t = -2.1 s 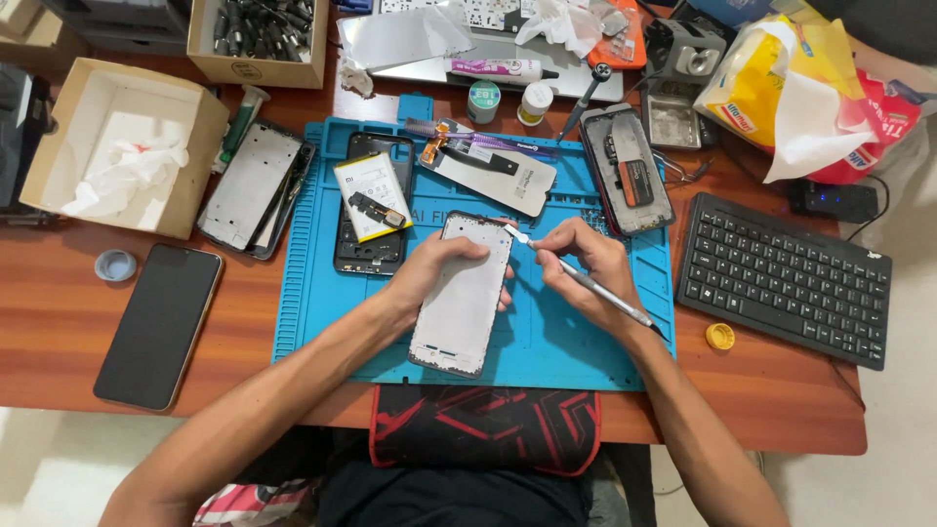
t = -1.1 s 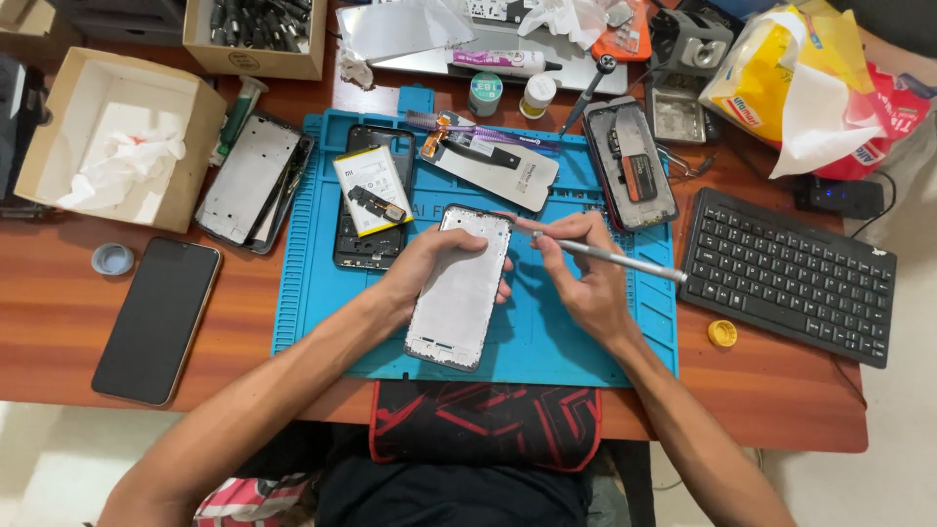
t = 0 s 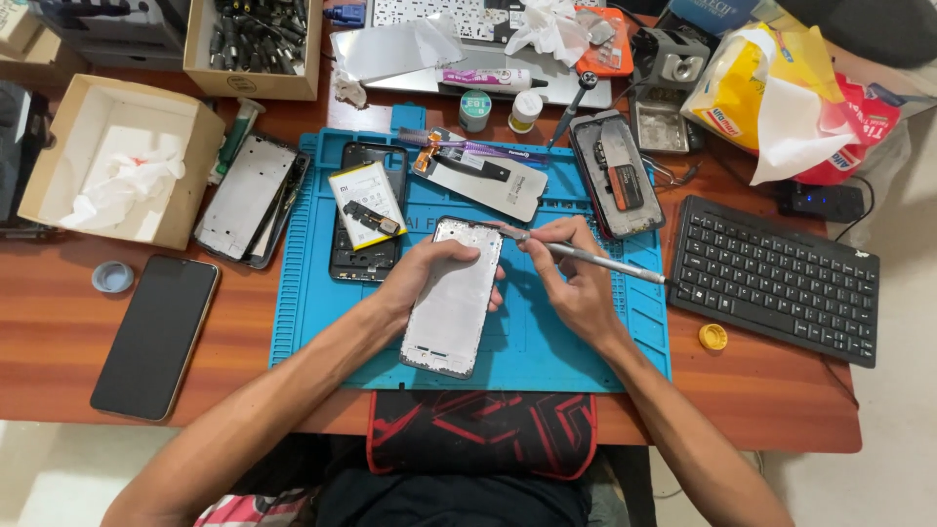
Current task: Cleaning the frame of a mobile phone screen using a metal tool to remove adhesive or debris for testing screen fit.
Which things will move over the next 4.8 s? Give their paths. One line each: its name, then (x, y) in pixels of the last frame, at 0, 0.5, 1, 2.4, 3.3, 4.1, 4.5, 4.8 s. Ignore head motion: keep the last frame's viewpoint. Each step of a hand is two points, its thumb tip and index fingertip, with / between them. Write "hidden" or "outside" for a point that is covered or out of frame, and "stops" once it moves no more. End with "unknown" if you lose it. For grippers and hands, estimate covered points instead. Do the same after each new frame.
silver metal precision knife: (587, 256) (586, 266) (586, 267) (583, 274) (587, 276) (582, 268) (584, 272) (580, 265)

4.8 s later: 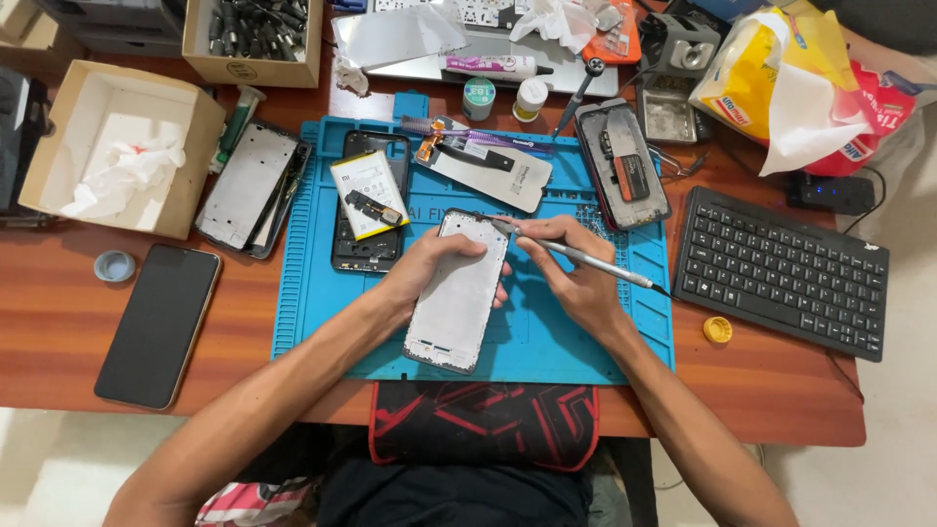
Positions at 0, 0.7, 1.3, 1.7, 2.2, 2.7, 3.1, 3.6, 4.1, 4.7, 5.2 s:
silver metal precision knife: (584, 258) (591, 267) (592, 271) (587, 262) (580, 263) (566, 289) (553, 289) (582, 260) (600, 227) (597, 257) (582, 267)
right hand: (522, 240)/(529, 233) (538, 239)/(541, 238) (536, 242)/(544, 241) (529, 238)/(534, 234) (525, 239)/(526, 231) (526, 252)/(528, 249) (514, 252)/(513, 247) (529, 241)/(524, 232) (548, 223)/(543, 214) (545, 237)/(543, 231) (532, 244)/(528, 239)

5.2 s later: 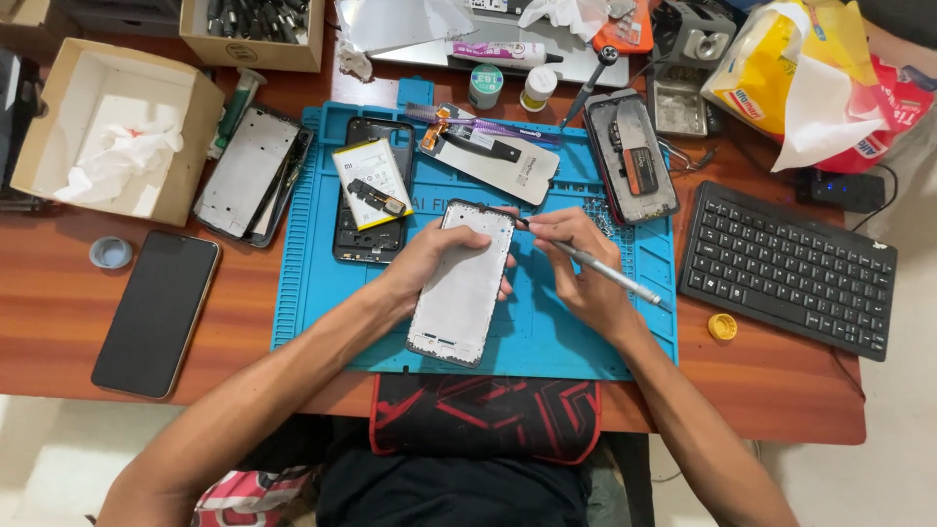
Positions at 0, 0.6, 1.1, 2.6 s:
silver metal precision knife: (590, 262) (599, 254) (613, 236) (614, 239)
right hand: (539, 237)/(535, 232) (548, 233)/(546, 229) (560, 222)/(553, 220) (562, 222)/(556, 217)

